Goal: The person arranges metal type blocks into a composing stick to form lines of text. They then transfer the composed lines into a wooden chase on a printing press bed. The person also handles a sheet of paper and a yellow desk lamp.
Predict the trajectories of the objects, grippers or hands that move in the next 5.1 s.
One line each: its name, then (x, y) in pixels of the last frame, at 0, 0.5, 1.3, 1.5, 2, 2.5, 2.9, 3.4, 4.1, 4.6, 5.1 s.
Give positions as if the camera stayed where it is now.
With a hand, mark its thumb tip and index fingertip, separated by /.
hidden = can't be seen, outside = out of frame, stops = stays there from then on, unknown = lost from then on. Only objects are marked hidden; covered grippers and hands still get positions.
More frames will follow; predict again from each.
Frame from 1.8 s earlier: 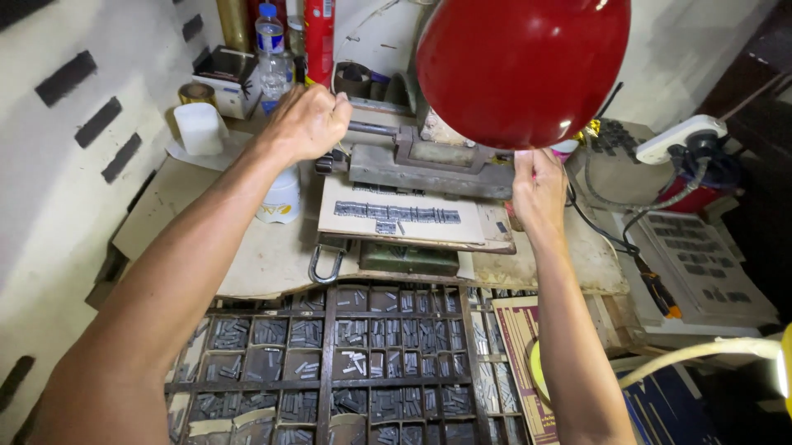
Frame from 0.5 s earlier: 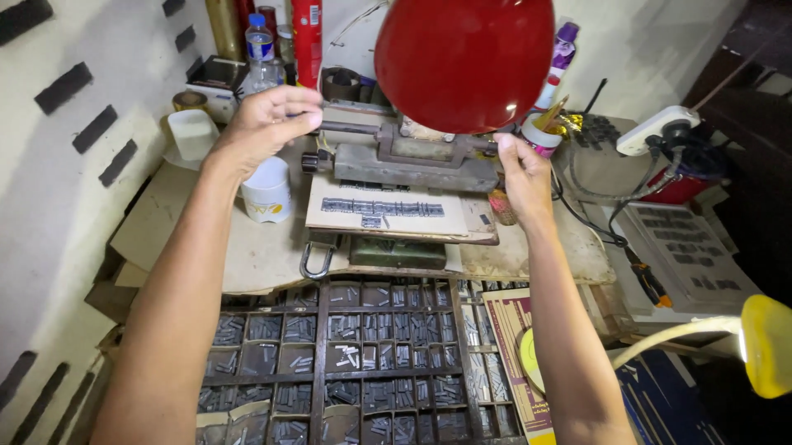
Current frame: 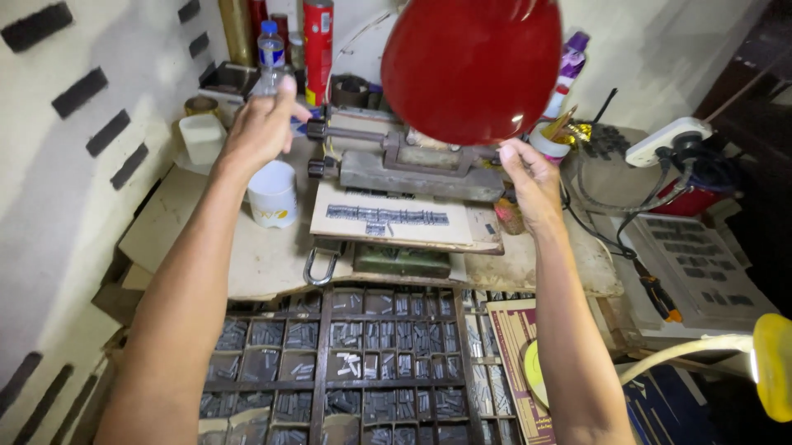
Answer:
metal press head with black knobs: (418, 174) (418, 183) (424, 186) (437, 151) (442, 192) stops
left hand: (293, 83)/(312, 122) (305, 103)/(320, 130) (301, 131)/(311, 162) (292, 88)/(309, 121) (262, 225)/(299, 184) (291, 420)/(364, 352) (286, 424)/(407, 404) outside outside outside/(432, 392) (409, 413)/(383, 355)
right hand: (504, 146)/(503, 135) (526, 153)/(522, 155) (543, 159)/(519, 187) (578, 119)/(542, 154) (580, 200)/(573, 180) outside/(359, 427) outside outside outside outside (404, 440)/(405, 440)

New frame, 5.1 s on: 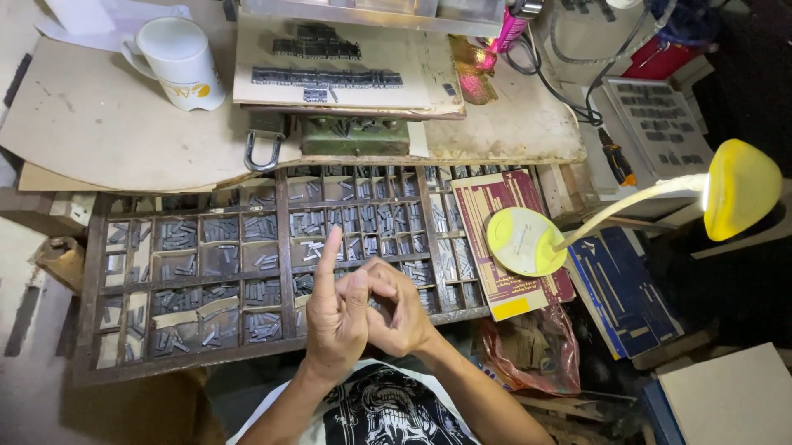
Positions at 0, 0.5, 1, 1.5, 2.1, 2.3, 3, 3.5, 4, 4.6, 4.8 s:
wooden type case drawer: (309, 252) (309, 252) (309, 252) (309, 252) (309, 252) (313, 257) (312, 241) (310, 227) stops
left hand: (366, 283)/(334, 232) (359, 279)/(328, 231) (350, 289)/(318, 247) (339, 283)/(303, 238) (187, 372)/(204, 376) (169, 348)/(175, 337) (174, 307)/(164, 283) (175, 252)/(175, 242) (248, 392)/(239, 371) outside outside
right hand: (365, 308)/(366, 308) (360, 303)/(368, 307) (357, 312)/(358, 311) (343, 303)/(348, 292) (531, 331)/(509, 342) (540, 303)/(522, 310) (528, 273)/(515, 270) (520, 240)/(508, 256) (396, 306)/(387, 300) (366, 288)/(363, 282) (372, 289)/(366, 285)

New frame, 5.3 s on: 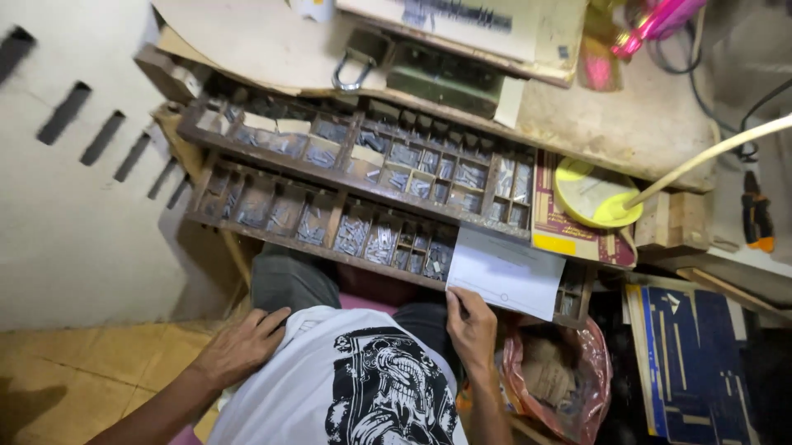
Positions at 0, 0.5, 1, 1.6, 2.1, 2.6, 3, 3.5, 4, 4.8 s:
black smartphone: hidden hidden (239, 366) (211, 391) (176, 170) (189, 69) (197, 9) outside outside outside
left hand: (261, 340)/(283, 325) (261, 321)/(264, 318) (233, 398)/(238, 368) (218, 414)/(221, 348) (201, 196)/(154, 137) unknown
right hand: (449, 297)/(448, 288) (453, 319)/(453, 309) (477, 328)/(476, 320) (477, 330)/(475, 323) (474, 337)/(474, 330) (474, 353)/(475, 347) (469, 343)/(469, 337) (474, 344)/(476, 339) (468, 336)/(469, 331) (475, 333)/(472, 332)

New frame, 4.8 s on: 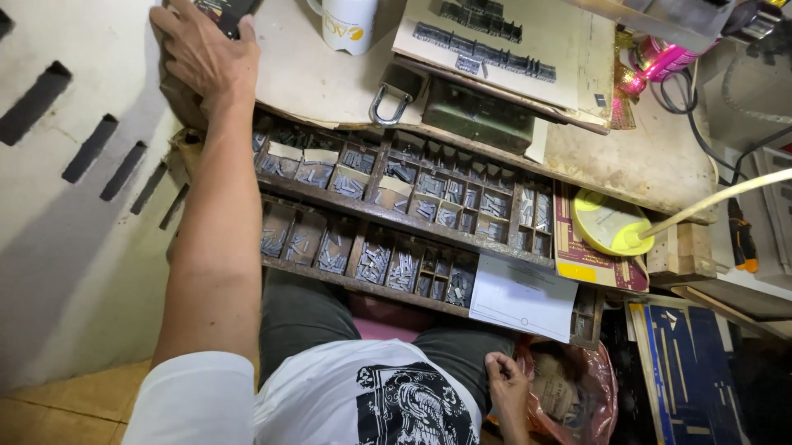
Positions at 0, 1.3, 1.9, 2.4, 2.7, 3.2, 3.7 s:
left hand: (243, 15)/(178, 1) (244, 384)/(237, 373) (255, 365)/(245, 349) (239, 358)/(238, 366) (252, 378)/(245, 399) (268, 397)/(265, 397) (261, 352)/(261, 353)
right hand: (489, 358)/(485, 357) (485, 367)/(486, 359) (487, 366)/(490, 355) (487, 366)/(489, 356) (485, 364)/(488, 353) (480, 369)/(483, 358) (441, 391)/(428, 372)

